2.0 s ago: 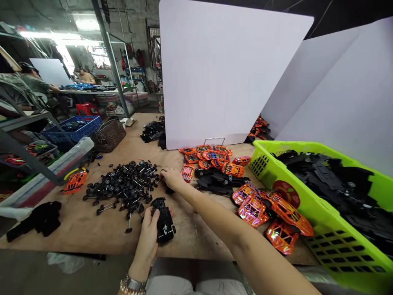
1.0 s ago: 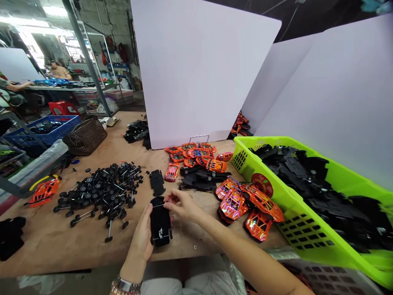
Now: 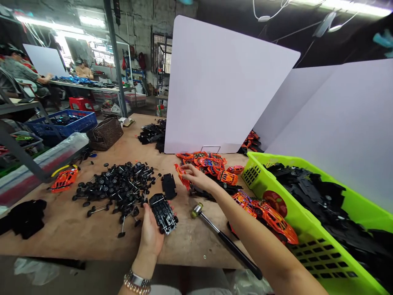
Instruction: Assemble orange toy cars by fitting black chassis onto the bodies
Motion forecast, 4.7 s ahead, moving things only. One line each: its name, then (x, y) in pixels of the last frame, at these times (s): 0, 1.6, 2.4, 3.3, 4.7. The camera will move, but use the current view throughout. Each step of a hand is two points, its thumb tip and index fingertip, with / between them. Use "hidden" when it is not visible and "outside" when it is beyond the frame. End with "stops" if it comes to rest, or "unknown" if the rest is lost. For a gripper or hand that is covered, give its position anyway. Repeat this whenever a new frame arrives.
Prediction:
black car chassis: (163, 213) (187, 223) (195, 235) (186, 233) (183, 235)
orange car body: (183, 176) (190, 216) (198, 237) (187, 234) (184, 238)
left hand: (148, 203)/(161, 195) (182, 206)/(184, 201) (197, 228)/(193, 219) (189, 239)/(186, 232) (184, 236)/(179, 228)
right hand: (182, 177)/(181, 171) (192, 234)/(188, 212) (199, 223)/(193, 217) (201, 226)/(199, 210) (189, 232)/(185, 228)

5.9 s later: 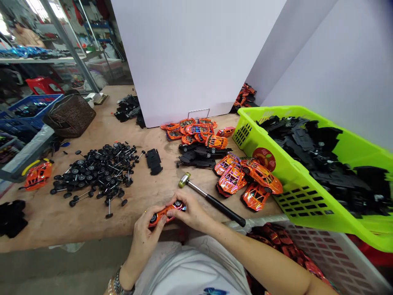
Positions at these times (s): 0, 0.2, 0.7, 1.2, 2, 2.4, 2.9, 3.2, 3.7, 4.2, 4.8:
black car chassis: (167, 211) (160, 206) (151, 210) (143, 217) (165, 203) (168, 200) (166, 200) (166, 201) (167, 199) (164, 200) (166, 213)
orange car body: (167, 215) (161, 210) (150, 213) (141, 223) (161, 217) (165, 213) (163, 213) (163, 214) (164, 212) (165, 208) (167, 217)
small black-handled mallet: (211, 199) (211, 199) (211, 199) (211, 199) (208, 201) (209, 210) (199, 207) (197, 208) (199, 201) (202, 199) (208, 205)
left hand: (165, 216)/(165, 211) (155, 212)/(156, 207) (156, 211)/(150, 204) (146, 223)/(139, 213) (161, 213)/(162, 201) (164, 209)/(164, 198) (166, 208)/(165, 198) (166, 207)/(167, 198) (166, 207)/(167, 198) (163, 205)/(163, 198) (165, 212)/(164, 208)
right hand: (166, 212)/(169, 208) (169, 210)/(168, 196) (157, 213)/(157, 208) (149, 229)/(146, 214) (191, 196)/(186, 183) (193, 197)/(186, 190) (190, 197)/(179, 182) (186, 199)/(175, 185) (189, 190)/(182, 176) (192, 191)/(181, 177) (169, 214)/(164, 205)

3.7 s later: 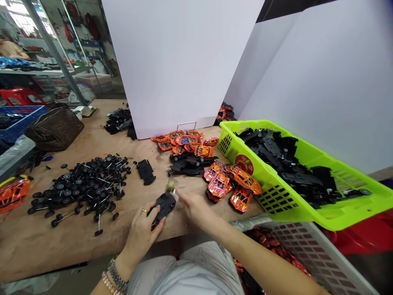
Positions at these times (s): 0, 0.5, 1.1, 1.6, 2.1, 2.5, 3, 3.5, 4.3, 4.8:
black car chassis: (161, 209) (159, 210) (160, 222) (159, 220) (157, 214) (165, 213) hidden hidden hidden hidden
orange car body: (159, 222) (160, 216) (160, 223) (159, 221) (158, 216) (166, 214) (192, 201) (240, 165) (223, 167) (216, 170)
small black-handled mallet: (192, 207) (194, 206) (200, 211) stops
left hand: (160, 217)/(161, 208) (158, 215)/(157, 208) (160, 221)/(159, 218) (157, 220)/(155, 215) (160, 223)/(157, 215) (167, 220)/(165, 211) (191, 205)/(186, 198) (219, 183)/(213, 176) (179, 164)/(180, 158) (143, 172)/(154, 166)
right hand: (182, 198)/(174, 184) (184, 199)/(174, 186) (164, 223)/(159, 214) (160, 219)/(161, 215) (175, 207)/(174, 192) (174, 209)/(178, 185) (205, 189)/(201, 177) (235, 167)/(248, 147) (219, 171)/(218, 155) (203, 173)/(198, 162)

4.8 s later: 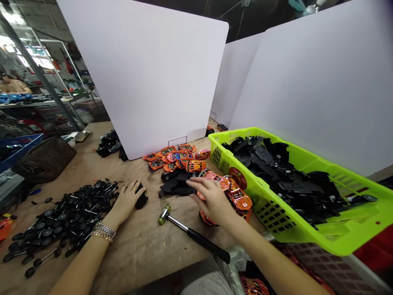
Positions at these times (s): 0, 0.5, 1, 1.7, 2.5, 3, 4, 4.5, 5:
black car chassis: (139, 197) (119, 236) (118, 238) (134, 238) (138, 242) (129, 241) stops
orange car body: hidden (149, 159) (149, 159) (149, 159) (149, 159) (151, 161) (154, 153) (139, 169) (141, 169)
axle with black wheels: hidden (126, 190) (124, 197) (131, 224) (136, 225) (124, 226) (128, 223) (127, 223) (126, 225)
left hand: (134, 197)/(146, 188) (117, 228)/(115, 220) (119, 231)/(115, 222) (118, 226)/(131, 218) (130, 227)/(141, 218) (115, 231)/(132, 222) (124, 226)/(135, 220) (123, 227)/(135, 220) (122, 229)/(134, 223)
right hand: (193, 195)/(187, 183) (132, 191)/(127, 191) (129, 193)/(127, 192) (142, 222)/(139, 220) (145, 200)/(147, 196) (154, 161)/(149, 159) (148, 144)/(149, 143) (139, 163)/(141, 159) (127, 158)/(133, 158)

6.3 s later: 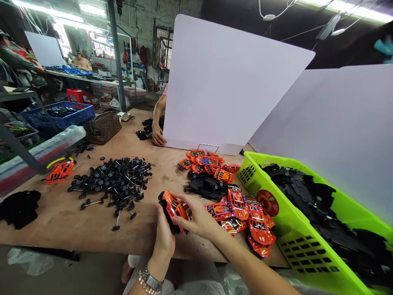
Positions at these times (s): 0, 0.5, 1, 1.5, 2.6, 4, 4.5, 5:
black car chassis: (170, 216) (173, 223) (185, 232) (189, 231) (189, 231) (186, 239) (186, 235) (185, 230)
orange car body: (176, 209) (177, 217) (184, 229) (189, 229) (191, 229) (184, 237) (184, 234) (184, 231)
left hand: (158, 203)/(173, 197) (170, 207)/(172, 201) (180, 211)/(180, 206) unknown
right hand: (174, 220)/(171, 195) (173, 235)/(174, 205) (184, 208)/(182, 205) (192, 206)/(191, 203) (197, 206)/(194, 207) (196, 218)/(188, 211) (192, 217)/(189, 210) (192, 214)/(188, 213)

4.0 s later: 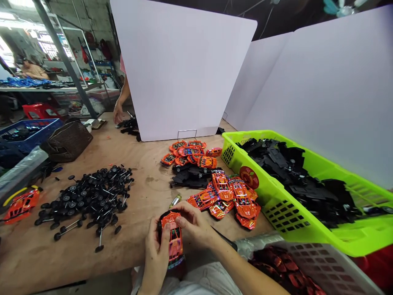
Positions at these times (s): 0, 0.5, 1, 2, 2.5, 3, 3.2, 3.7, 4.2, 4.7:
black car chassis: (171, 242) (171, 237) (169, 233) (161, 222) (153, 221) (158, 231) (160, 226) (161, 225) (157, 228) (142, 230)
orange car body: (173, 238) (173, 235) (172, 232) (161, 224) (154, 216) (159, 234) (160, 229) (162, 227) (158, 229) (142, 232)
left hand: (168, 223)/(165, 217) (172, 222)/(167, 213) (174, 220)/(161, 203) (159, 222)/(159, 221) (155, 221)/(145, 210) (159, 233)/(158, 223) (157, 231)/(158, 227) (158, 228)/(159, 223) (159, 234)/(155, 217) (141, 239)/(135, 233)
right hand: (176, 219)/(170, 212) (173, 218)/(172, 210) (173, 215)/(171, 214) (163, 222)/(160, 211) (164, 213)/(159, 212) (163, 231)/(159, 214) (161, 232)/(159, 209) (161, 225)/(163, 220) (164, 231)/(159, 225) (144, 243)/(142, 232)

